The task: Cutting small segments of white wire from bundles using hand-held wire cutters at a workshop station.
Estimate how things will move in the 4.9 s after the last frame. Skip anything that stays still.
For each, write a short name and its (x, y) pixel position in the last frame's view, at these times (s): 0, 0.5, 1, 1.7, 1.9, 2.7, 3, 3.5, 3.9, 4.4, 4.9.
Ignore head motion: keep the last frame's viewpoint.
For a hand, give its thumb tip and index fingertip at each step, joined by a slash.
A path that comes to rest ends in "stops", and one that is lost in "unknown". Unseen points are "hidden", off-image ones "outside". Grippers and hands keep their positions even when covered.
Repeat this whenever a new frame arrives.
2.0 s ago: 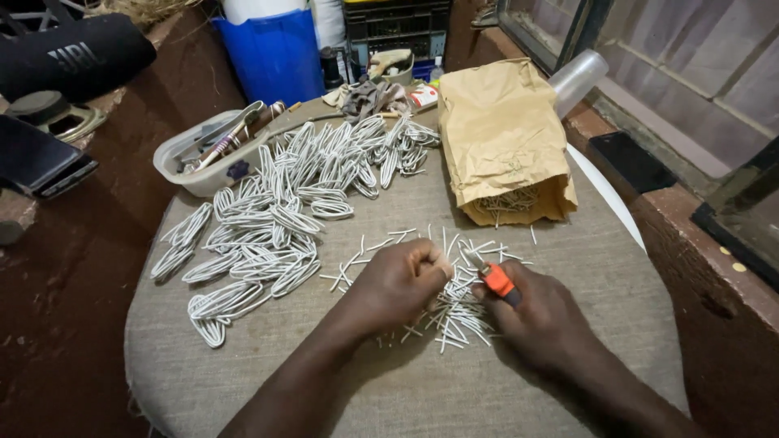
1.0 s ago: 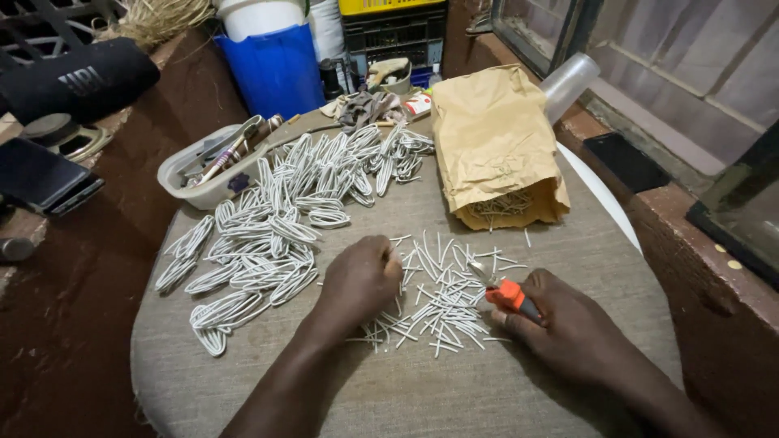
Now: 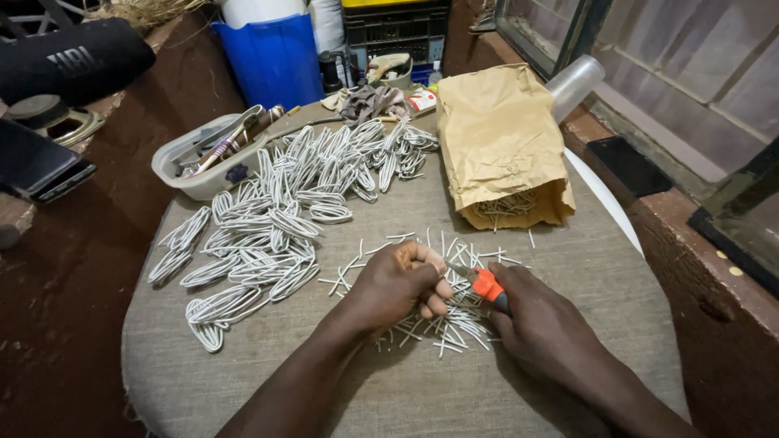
orange-handled wire cutters: (486, 285) (491, 288) (495, 288) (520, 308) (524, 309) (501, 283) (494, 278) (496, 273) (491, 277) (516, 289) (498, 281)
short white wire piece: hidden hidden hidden hidden hidden (467, 247) (472, 251) (478, 237) (468, 265) hidden hidden
left hand: (440, 270)/(445, 270) (454, 272)/(457, 286) (455, 268)/(459, 288) (439, 264)/(444, 250) (431, 271)/(430, 255) (445, 256)/(457, 244) (452, 255)/(443, 251) (458, 255)/(454, 247) (460, 261)/(453, 277) (409, 246)/(423, 235) (430, 258)/(424, 262)
right hand: (489, 313)/(484, 267) (474, 305)/(492, 307) (493, 307)/(499, 305) (494, 320)/(519, 333) (502, 325)/(520, 324) (491, 301)/(504, 294) (493, 300)/(498, 290) (481, 290)/(503, 286) (485, 294)/(494, 283) (497, 301)/(522, 310) (499, 303)/(511, 296)

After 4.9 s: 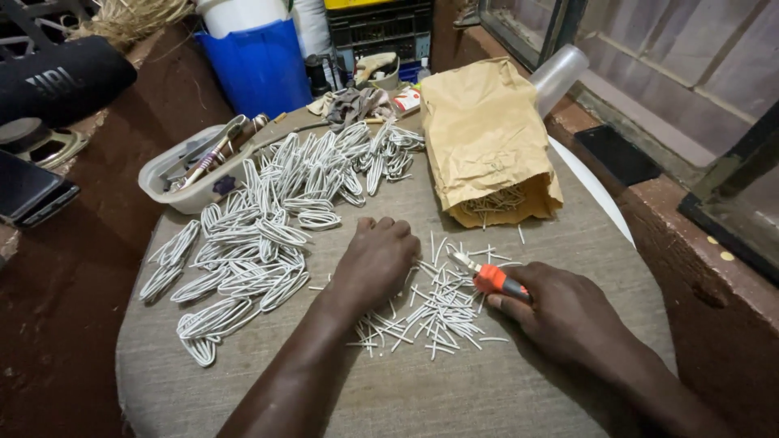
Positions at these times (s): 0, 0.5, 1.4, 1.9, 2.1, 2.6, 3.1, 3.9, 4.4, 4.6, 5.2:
orange-handled wire cutters: (489, 279) (488, 271) (471, 278) (475, 281) (474, 279) (504, 277) (499, 287) (494, 282) (483, 278) stops
short white wire piece: hidden (440, 242) (435, 261) (437, 258) (437, 252) hidden hidden hidden hidden hidden hidden
left hand: (421, 258)/(415, 262) (427, 260)/(434, 261) (433, 260)/(435, 275) (435, 264)/(429, 280) (434, 266)/(427, 284) (391, 245)/(409, 219) (416, 248)/(411, 263) (424, 261)/(426, 265) (429, 263)/(433, 254) stops
right hand: (491, 300)/(503, 292) (490, 295)/(482, 278) (457, 309)/(457, 278) (476, 300)/(480, 294) (490, 309)/(482, 281) (492, 299)/(500, 293) (491, 314)/(515, 309) (493, 310)/(501, 307) (481, 305)/(487, 280) (477, 304)/(486, 285) (468, 305)/(497, 313)

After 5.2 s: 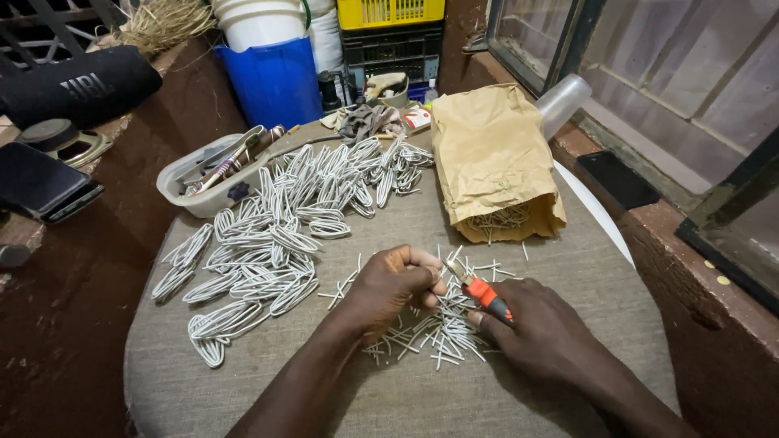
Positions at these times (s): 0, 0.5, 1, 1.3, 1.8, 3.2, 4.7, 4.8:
orange-handled wire cutters: (480, 291) (480, 293) (488, 292) (500, 307) (506, 301) (498, 300) (485, 296) (488, 295)
short white wire piece: (450, 260) (457, 278) hidden hidden hidden hidden hidden hidden
short white wire piece: hidden hidden hidden hidden hidden (447, 266) (457, 280) hidden
left hand: (436, 275)/(437, 267) (451, 279)/(445, 300) (450, 294)/(450, 280) (366, 256)/(362, 272) (394, 302)/(406, 298) (436, 279)/(441, 282) (447, 280)/(444, 299) (452, 287)/(438, 308)
right hand: (470, 316)/(498, 325) (463, 313)/(471, 312) (472, 312)/(460, 309) (490, 326)/(518, 331) (511, 328)/(511, 317) (499, 323)/(495, 288) (484, 315)/(488, 313) (472, 310)/(476, 310)

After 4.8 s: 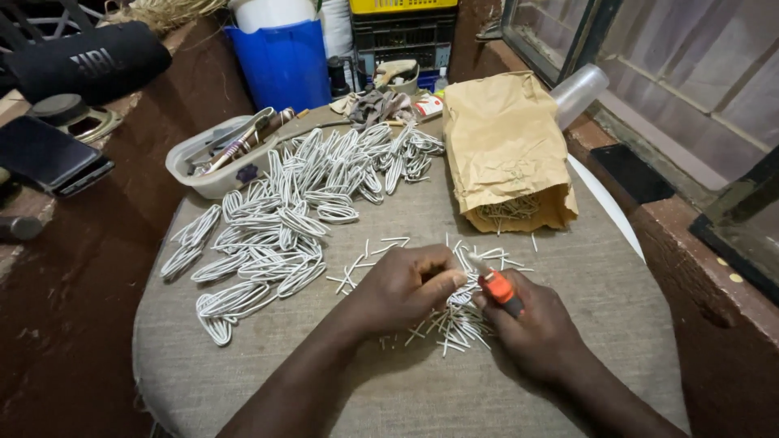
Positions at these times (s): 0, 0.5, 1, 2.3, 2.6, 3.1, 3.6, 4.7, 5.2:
orange-handled wire cutters: (497, 286) (510, 297) (506, 304) (494, 300) (493, 300) (500, 296) (499, 294) (500, 296) (522, 295)
short white wire piece: hidden hidden (410, 284) (457, 249) (468, 263) (473, 267) (475, 265) (480, 270) hidden
left hand: (463, 276)/(448, 296) (376, 322)/(386, 322) (405, 274)/(401, 281) (444, 265)/(457, 238) (454, 275)/(474, 246) (459, 281)/(451, 296) (462, 277)/(459, 296) (463, 284)/(462, 288) (411, 291)/(408, 304)
right hand: (480, 300)/(484, 301) (495, 315)/(515, 321) (499, 327)/(509, 322) (490, 319)/(493, 293) (491, 320)/(495, 301) (483, 314)/(492, 306) (490, 315)/(487, 272) (483, 301)/(496, 325) (505, 309)/(538, 334)

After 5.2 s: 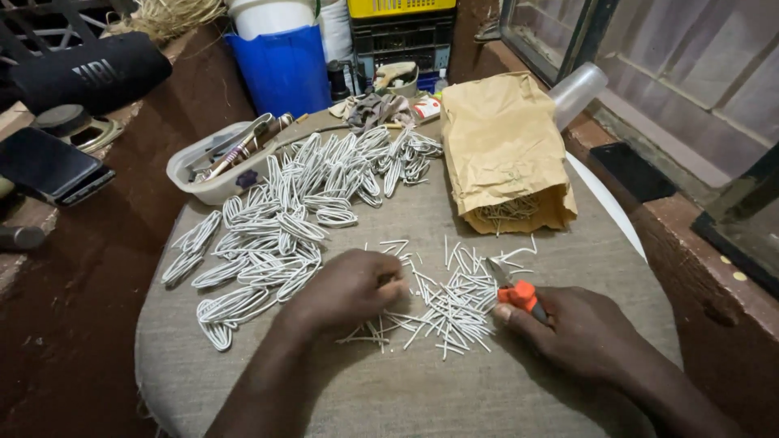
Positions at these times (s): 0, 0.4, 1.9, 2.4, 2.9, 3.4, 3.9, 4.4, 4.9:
orange-handled wire cutters: (517, 294) (504, 293) (477, 286) (482, 291) (488, 286) (509, 302) (500, 306) (485, 303) (481, 297)
short white wire piece: hidden hidden (439, 268) (454, 277) hidden hidden hidden hidden hidden
short white wire piece: hidden hidden hidden hidden hidden hidden (431, 279) (455, 285) (449, 278)
left hand: (405, 291)/(402, 305) (395, 313)/(396, 320) (433, 281)/(445, 259) (447, 276)/(440, 299) (453, 295)/(449, 304) (387, 327)/(383, 322) (418, 285)/(416, 291) (443, 290)/(440, 294) (440, 284)/(434, 287)
right hand: (500, 309)/(533, 333) (503, 315)/(501, 304) (481, 320)/(483, 275) (473, 307)/(482, 305) (473, 311)/(476, 306) (498, 325)/(505, 319) (498, 334)/(497, 289) (481, 329)/(496, 316) (470, 320)/(487, 308)

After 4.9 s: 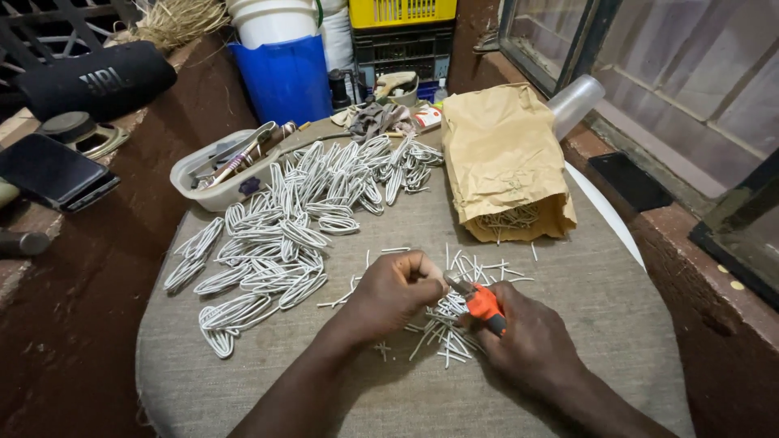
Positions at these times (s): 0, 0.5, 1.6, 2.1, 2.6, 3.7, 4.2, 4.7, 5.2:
orange-handled wire cutters: (482, 303) (500, 301) (502, 310) (489, 312) (488, 309) (504, 297) (513, 317) (501, 310) (485, 310)
short white wire piece: hidden hidden (423, 284) (445, 287) (464, 289) hidden hidden hidden hidden
left hand: (441, 289)/(435, 292) (410, 296)/(420, 292) (413, 286)/(412, 299) (442, 289)/(440, 290) (454, 293)/(441, 287) (391, 246)/(408, 246) (385, 289)/(378, 289) (440, 293)/(436, 299) (445, 293)/(441, 298)
right hand: (471, 325)/(488, 313) (495, 319)/(500, 314) (494, 333)/(500, 317) (488, 334)/(487, 310) (482, 332)/(484, 314) (492, 318)/(507, 320) (530, 347)/(520, 346) (501, 332)/(503, 329) (476, 329)/(483, 328)

